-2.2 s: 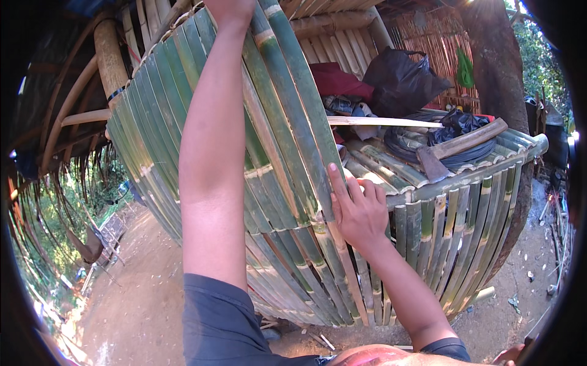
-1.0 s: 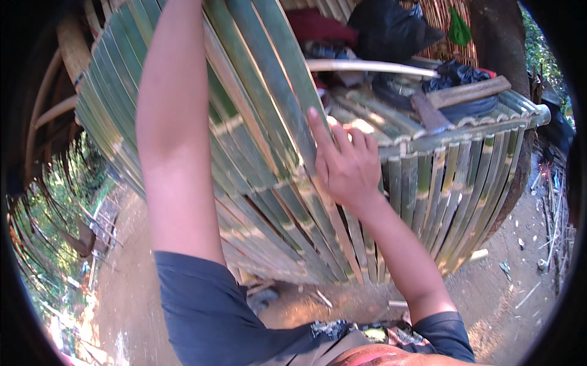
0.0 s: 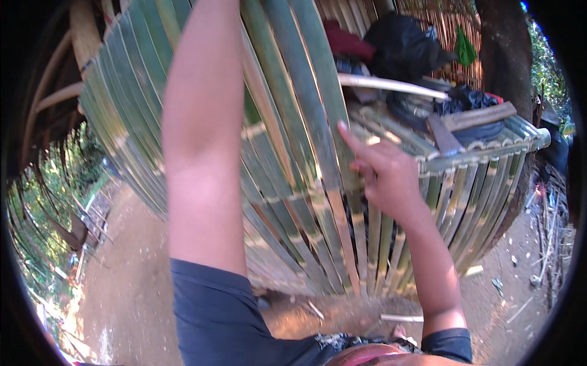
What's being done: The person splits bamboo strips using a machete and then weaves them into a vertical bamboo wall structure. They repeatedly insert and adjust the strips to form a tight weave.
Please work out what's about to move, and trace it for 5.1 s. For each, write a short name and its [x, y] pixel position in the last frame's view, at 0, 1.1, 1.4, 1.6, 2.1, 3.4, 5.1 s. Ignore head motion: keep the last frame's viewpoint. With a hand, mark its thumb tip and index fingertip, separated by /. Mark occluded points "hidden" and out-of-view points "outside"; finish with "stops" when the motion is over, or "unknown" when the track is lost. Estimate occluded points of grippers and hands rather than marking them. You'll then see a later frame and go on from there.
wooden-handled hatchet: [466, 121] [466, 121] [460, 125] [460, 123] [449, 72] outside hidden
green bamboo slat: [327, 73] [306, 67] [312, 56] [310, 49] [311, 36] [309, 36] hidden
right hand: [367, 167]/[340, 130] [449, 129]/[436, 95] [485, 128]/[473, 115] [479, 129]/[473, 116] [474, 90]/[474, 84] outside unknown

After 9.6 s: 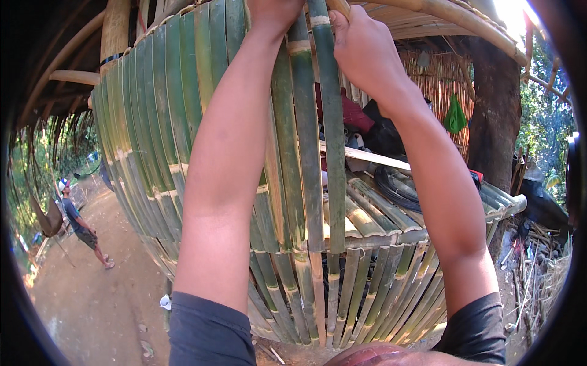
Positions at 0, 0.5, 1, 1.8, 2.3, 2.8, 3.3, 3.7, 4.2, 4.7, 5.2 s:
wooden-handled hatchet: [340, 7] [355, 47] [352, 45] [353, 48] [351, 117] [350, 120] [368, 46] [371, 50] [366, 21] outside outside
green bamboo slat: [331, 112] [327, 111] [329, 121] [329, 129] [328, 146] [329, 149] [348, 157] [342, 165] [333, 109] stops
left hand: outside outside [322, 46]/[295, 19] [323, 48]/[305, 18] [320, 43]/[303, 15] [320, 44]/[303, 15] [335, 54]/[303, 26] [349, 91]/[317, 49] [345, 97]/[325, 50] [340, 98]/[326, 52] unknown
right hand: [334, 16]/[349, 23] [317, 62]/[335, 64] [323, 60]/[332, 60] [322, 61]/[331, 62] [323, 49]/[333, 56] [322, 48]/[329, 56] [342, 52]/[345, 51] [336, 61]/[350, 60] [356, 29]/[361, 44] [338, 10]/[356, 20] [342, 7]/[358, 15]

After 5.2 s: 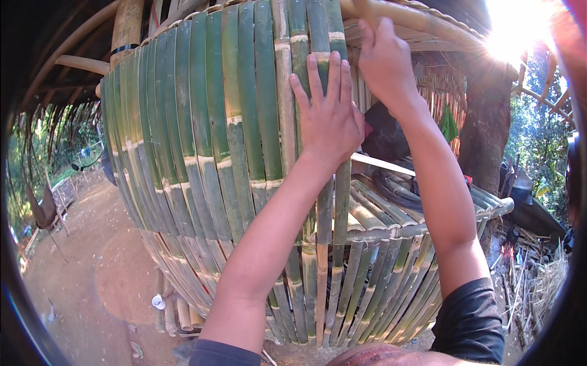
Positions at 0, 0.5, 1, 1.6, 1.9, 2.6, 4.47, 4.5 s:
wooden-handled hatchet: [369, 13] [359, 17] [373, 19] [373, 16] [373, 19] [393, 10] [405, 321] [405, 320]
green bamboo slat: [344, 112] [344, 112] [344, 113] [346, 113] [348, 113] [344, 114] [334, 153] [334, 153]
right hand: [362, 26]/[373, 33] [361, 28]/[373, 35] [371, 37]/[383, 36] [372, 27]/[381, 25] [379, 31]/[386, 28] [377, 13]/[388, 15] [402, 335]/[395, 339] [401, 335]/[395, 339]

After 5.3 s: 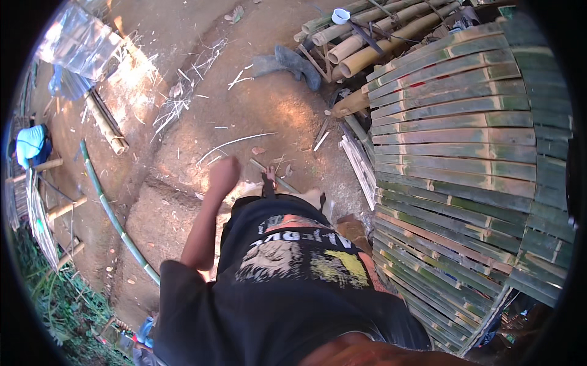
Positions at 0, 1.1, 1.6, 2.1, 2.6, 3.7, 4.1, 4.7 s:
wooden-handled hatchet: hidden [285, 107] [271, 136] [258, 166] [247, 194] [268, 173] [267, 174] [268, 180]
left hand: [238, 163]/[235, 165] [185, 71]/[187, 70] [195, 60]/[193, 61] [226, 79]/[226, 76] [272, 128]/[272, 128] [324, 183]/[325, 182] [331, 182]/[332, 181] [347, 188]/[348, 189]
right hand: [350, 240]/[351, 249] [280, 113]/[282, 124] [212, 170]/[205, 174] [206, 193]/[197, 193] [244, 186]/[241, 181] [270, 167]/[267, 165] [269, 167]/[266, 166] [272, 174]/[267, 171]

